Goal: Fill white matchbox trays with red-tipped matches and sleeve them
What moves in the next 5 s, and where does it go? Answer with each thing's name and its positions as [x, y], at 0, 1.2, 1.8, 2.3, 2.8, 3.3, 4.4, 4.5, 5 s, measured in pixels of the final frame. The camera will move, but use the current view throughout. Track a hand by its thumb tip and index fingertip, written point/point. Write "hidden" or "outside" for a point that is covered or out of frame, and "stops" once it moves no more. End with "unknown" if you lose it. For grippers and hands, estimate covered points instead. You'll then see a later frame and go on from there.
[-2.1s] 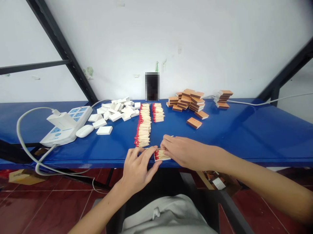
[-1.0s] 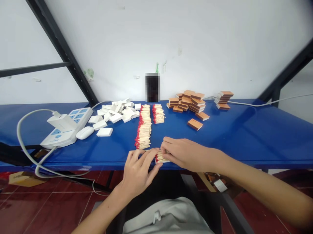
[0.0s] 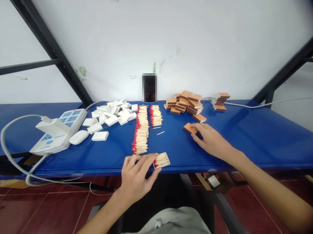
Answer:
white matchbox tray with matches: [161, 161] [156, 180] hidden hidden hidden hidden hidden hidden hidden
orange matchbox sleeve: [190, 129] [162, 175] [173, 231] [227, 103] [223, 105] [222, 107] stops
orange matchbox sleeve: [200, 118] [200, 118] [200, 118] [200, 118] [200, 118] [198, 118] [203, 129] stops
left hand: [157, 165]/[157, 156] [166, 194]/[159, 162] outside/[179, 226] [138, 171]/[145, 165] [124, 167]/[134, 160] [125, 122]/[123, 121] [162, 168]/[161, 165] [166, 171]/[160, 162] [165, 166]/[163, 160]
right hand: [193, 134]/[189, 129] [172, 177]/[162, 174] outside [228, 108]/[229, 104] [226, 103]/[225, 103] [198, 127]/[197, 126] [165, 135]/[165, 137] [163, 134]/[165, 136] [161, 128]/[161, 131]

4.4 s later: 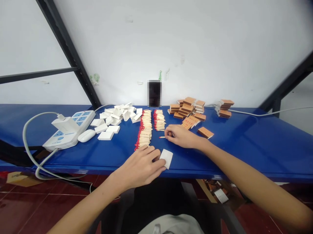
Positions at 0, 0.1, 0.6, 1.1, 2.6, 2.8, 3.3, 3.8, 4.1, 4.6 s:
white matchbox tray: [166, 159] [166, 158] [168, 161] [165, 165] stops
left hand: [164, 168]/[163, 166] [167, 172]/[161, 163] [167, 166]/[165, 160] [161, 171]/[161, 165] stops
right hand: [168, 137]/[168, 139] [166, 136]/[168, 138] [164, 131]/[164, 133] [165, 134]/[165, 136] [165, 132]/[166, 134] [166, 134]/[168, 137] [165, 130]/[165, 133] [163, 129]/[163, 131] [162, 130]/[164, 132] [163, 133]/[165, 135]

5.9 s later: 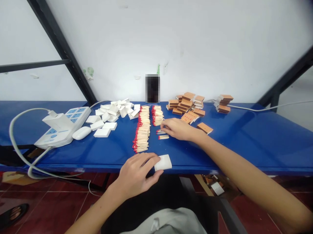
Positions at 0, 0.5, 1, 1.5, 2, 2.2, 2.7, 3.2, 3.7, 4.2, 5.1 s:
small bunch of red-tipped matches: [163, 136] [163, 135] [162, 134] [162, 136] [163, 138] [163, 138] [164, 139] [161, 154] [159, 163] stops
left hand: [159, 169]/[160, 160] [159, 169]/[160, 160] [159, 167]/[160, 158] [159, 168]/[160, 159] [157, 168]/[159, 158] [157, 168]/[159, 158] [157, 168]/[159, 158] [156, 166]/[154, 148] [157, 167]/[154, 163] [157, 167]/[155, 165] [154, 167]/[164, 160]
right hand: [162, 129]/[163, 131] [162, 140]/[161, 133] [163, 135]/[161, 136] [163, 136]/[165, 137] [164, 139]/[167, 141] [164, 139]/[167, 141] [167, 142]/[168, 143] [166, 160]/[167, 161] [161, 159]/[163, 159] [163, 154]/[163, 159] [161, 127]/[162, 129]

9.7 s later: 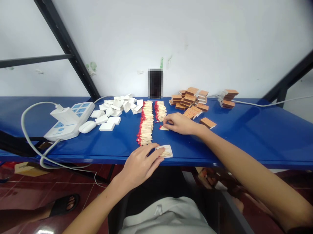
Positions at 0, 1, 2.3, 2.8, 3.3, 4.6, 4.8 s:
right hand: [164, 125]/[166, 128] [163, 121]/[161, 122] [165, 121]/[165, 123] [162, 122]/[164, 124] [169, 121]/[169, 121] [166, 120]/[166, 123] [166, 122]/[167, 125]

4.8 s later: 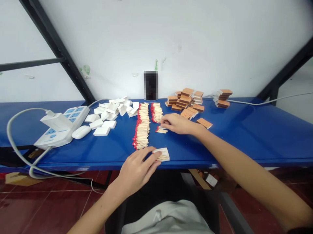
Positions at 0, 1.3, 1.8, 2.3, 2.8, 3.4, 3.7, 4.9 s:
small bunch of red-tipped matches: [162, 130] [167, 136] [160, 153] [166, 140] [167, 139] [162, 146] [160, 154] [159, 154]
left hand: [158, 162]/[161, 153] [156, 159]/[157, 142] [157, 160]/[157, 151] [156, 162]/[161, 153] [157, 161]/[160, 148] [156, 160]/[153, 149] [157, 162]/[160, 153] [158, 162]/[157, 150]
right hand: [162, 124]/[164, 128] [169, 137]/[172, 140] [160, 156]/[162, 157] [170, 148]/[174, 149] [171, 139]/[173, 141] [166, 146]/[169, 149] [164, 144]/[167, 144] [161, 151]/[163, 151]

